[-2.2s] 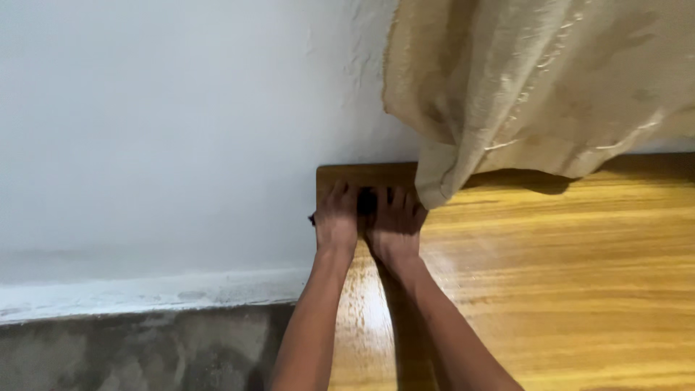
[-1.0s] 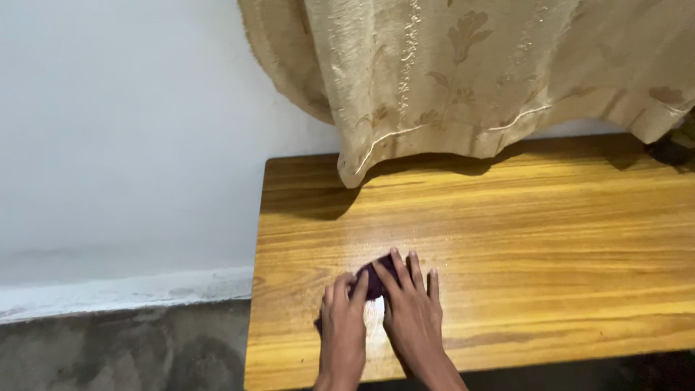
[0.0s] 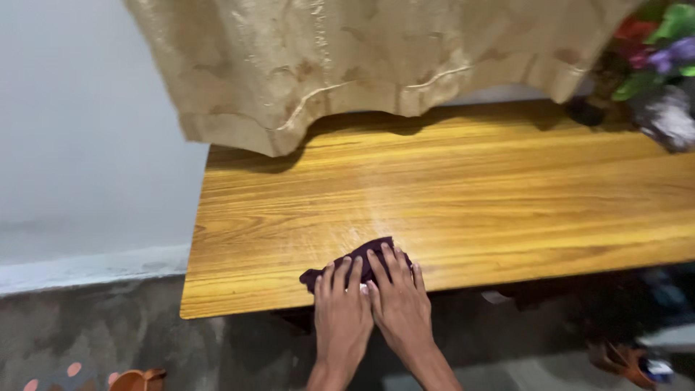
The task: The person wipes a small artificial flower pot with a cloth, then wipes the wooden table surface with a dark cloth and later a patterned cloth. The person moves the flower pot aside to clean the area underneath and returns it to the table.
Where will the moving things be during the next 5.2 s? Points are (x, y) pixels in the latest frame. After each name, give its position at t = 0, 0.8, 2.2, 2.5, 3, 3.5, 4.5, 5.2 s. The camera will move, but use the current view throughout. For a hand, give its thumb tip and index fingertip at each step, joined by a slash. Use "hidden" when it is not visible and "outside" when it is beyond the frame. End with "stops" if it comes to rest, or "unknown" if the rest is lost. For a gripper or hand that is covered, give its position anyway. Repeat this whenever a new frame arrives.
dark purple cloth: (358, 266) (372, 140) (445, 186) (446, 153) (464, 176) (495, 268) (511, 173) (664, 245)
left hand: (365, 283)/(354, 258) (385, 149)/(363, 134) (476, 209)/(451, 185) (468, 165)/(444, 150) (492, 193)/(458, 170) (534, 290)/(492, 260) (542, 188)/(502, 168) outside/(673, 244)
right hand: (371, 282)/(372, 250) (371, 146)/(380, 130) (463, 197)/(470, 176) (459, 160)/(463, 142) (476, 187)/(475, 168) (506, 278)/(512, 253) (521, 182)/(522, 163) (680, 263)/(690, 241)

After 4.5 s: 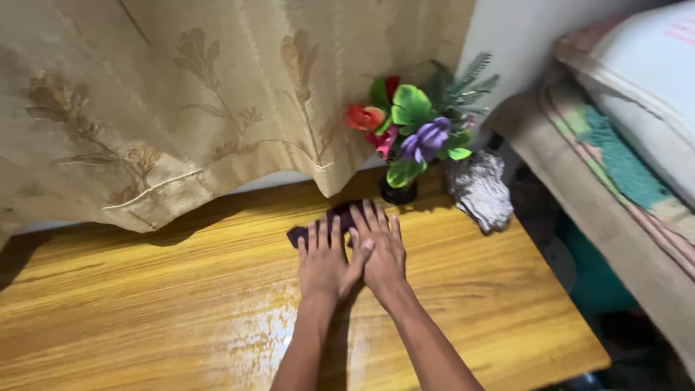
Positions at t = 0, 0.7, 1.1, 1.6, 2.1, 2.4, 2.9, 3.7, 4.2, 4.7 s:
dark purple cloth: (339, 222) (516, 299) (339, 336) (425, 247) (465, 235) (363, 252) (63, 341) outside (506, 316) (506, 305)
left hand: (369, 241)/(332, 214) (576, 359)/(524, 300) (367, 380)/(341, 342) (467, 293)/(421, 254) (488, 276)/(459, 235) (372, 284)/(355, 249) (28, 377)/(38, 344) outside (496, 329)/(493, 306) (497, 332)/(486, 309)
right hand: (353, 231)/(354, 206) (541, 316)/(551, 285) (340, 347)/(359, 305) (445, 259)/(446, 230) (483, 253)/(493, 226) (382, 266)/(394, 238) (89, 364)/(101, 319) outside/(164, 379) (516, 337)/(526, 304) (511, 327)/(531, 296)

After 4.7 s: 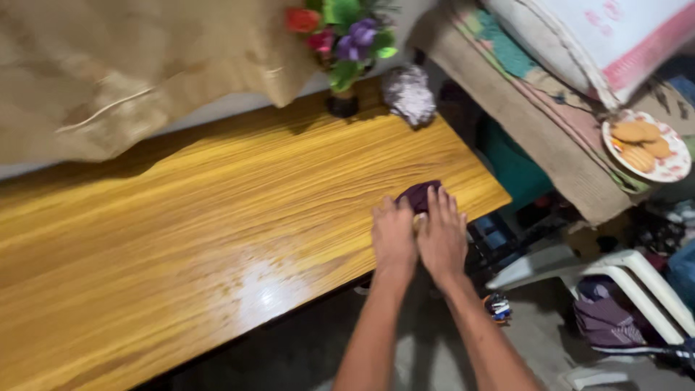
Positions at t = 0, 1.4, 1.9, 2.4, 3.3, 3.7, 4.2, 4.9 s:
dark purple cloth: (418, 199) hidden outside outside (49, 242) (89, 319) (132, 185) (267, 138)
left hand: (413, 220)/(404, 204) outside outside outside (38, 271)/(20, 245) (65, 355)/(67, 323) (114, 199)/(114, 181) (270, 168)/(258, 135)
right hand: (423, 215)/(435, 189) outside outside (4, 312)/(13, 271) (71, 258)/(69, 221) (110, 335)/(101, 294) (146, 194)/(149, 171) (278, 141)/(275, 124)

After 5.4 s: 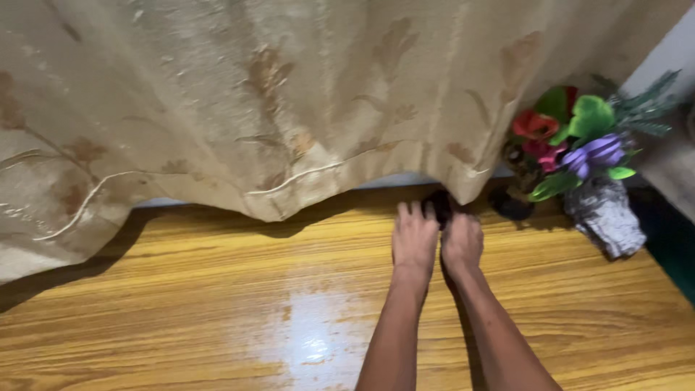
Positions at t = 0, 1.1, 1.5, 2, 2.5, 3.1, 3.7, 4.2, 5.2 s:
dark purple cloth: (439, 206) (265, 248) (509, 230) (297, 282) outside (385, 336) outside (478, 335) (423, 273)
left hand: (424, 223)/(424, 202) (250, 273)/(250, 259) (493, 282)/(495, 251) (287, 328)/(285, 320) outside outside outside/(36, 375) (479, 365)/(474, 327) (407, 286)/(414, 259)
right hand: (452, 217)/(453, 209) (285, 267)/(273, 237) (525, 253)/(521, 224) (283, 299)/(313, 268) outside (339, 319)/(377, 296) outside/(47, 381) (491, 369)/(493, 327) (425, 294)/(438, 256)

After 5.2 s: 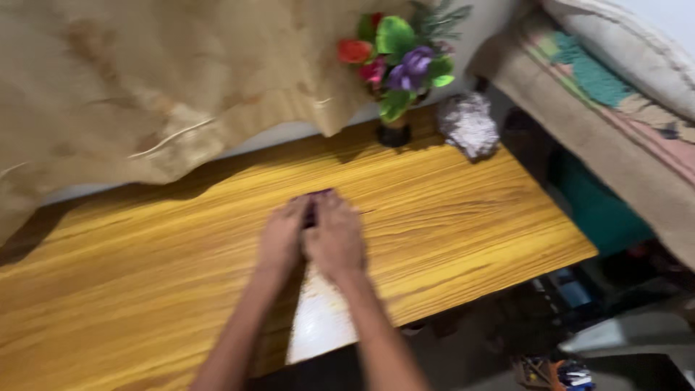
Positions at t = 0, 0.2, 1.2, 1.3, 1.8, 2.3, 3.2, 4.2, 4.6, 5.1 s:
dark purple cloth: (313, 209) (119, 308) (5, 248) (2, 239) outside (322, 235) (416, 179) (373, 251) outside outside
left hand: (301, 222)/(306, 199) (106, 333)/(108, 298) outside outside outside (309, 261)/(315, 236) (415, 190)/(418, 171) (353, 273)/(361, 255) outside outside
right hand: (313, 225)/(325, 192) (122, 334)/(133, 287) (24, 248)/(41, 236) (19, 244)/(39, 231) outside (317, 257)/(324, 227) (427, 192)/(427, 180) (362, 286)/(378, 257) outside outside

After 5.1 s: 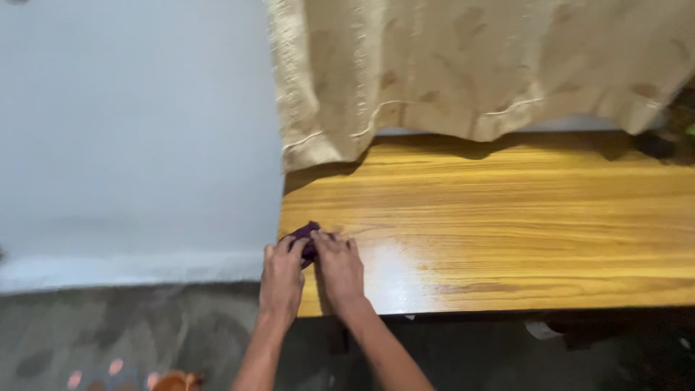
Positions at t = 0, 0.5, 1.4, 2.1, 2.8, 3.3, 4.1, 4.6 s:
dark purple cloth: (305, 242) (254, 309) (216, 350) outside outside hidden hidden hidden
grey and white patterned cloth: outside outside outside outside outside outside outside (668, 187)
left hand: (296, 267)/(306, 239) (243, 343)/(245, 307) (208, 378)/(193, 342) (176, 374)/(168, 346) (491, 268)/(499, 242) outside outside/(690, 166) (659, 210)/(656, 204)
right hand: (325, 255)/(318, 231) (277, 317)/(256, 298) (218, 352)/(200, 340) (212, 338)/(202, 326) (562, 249)/(566, 229) outside (667, 184)/(677, 165) outside/(693, 171)

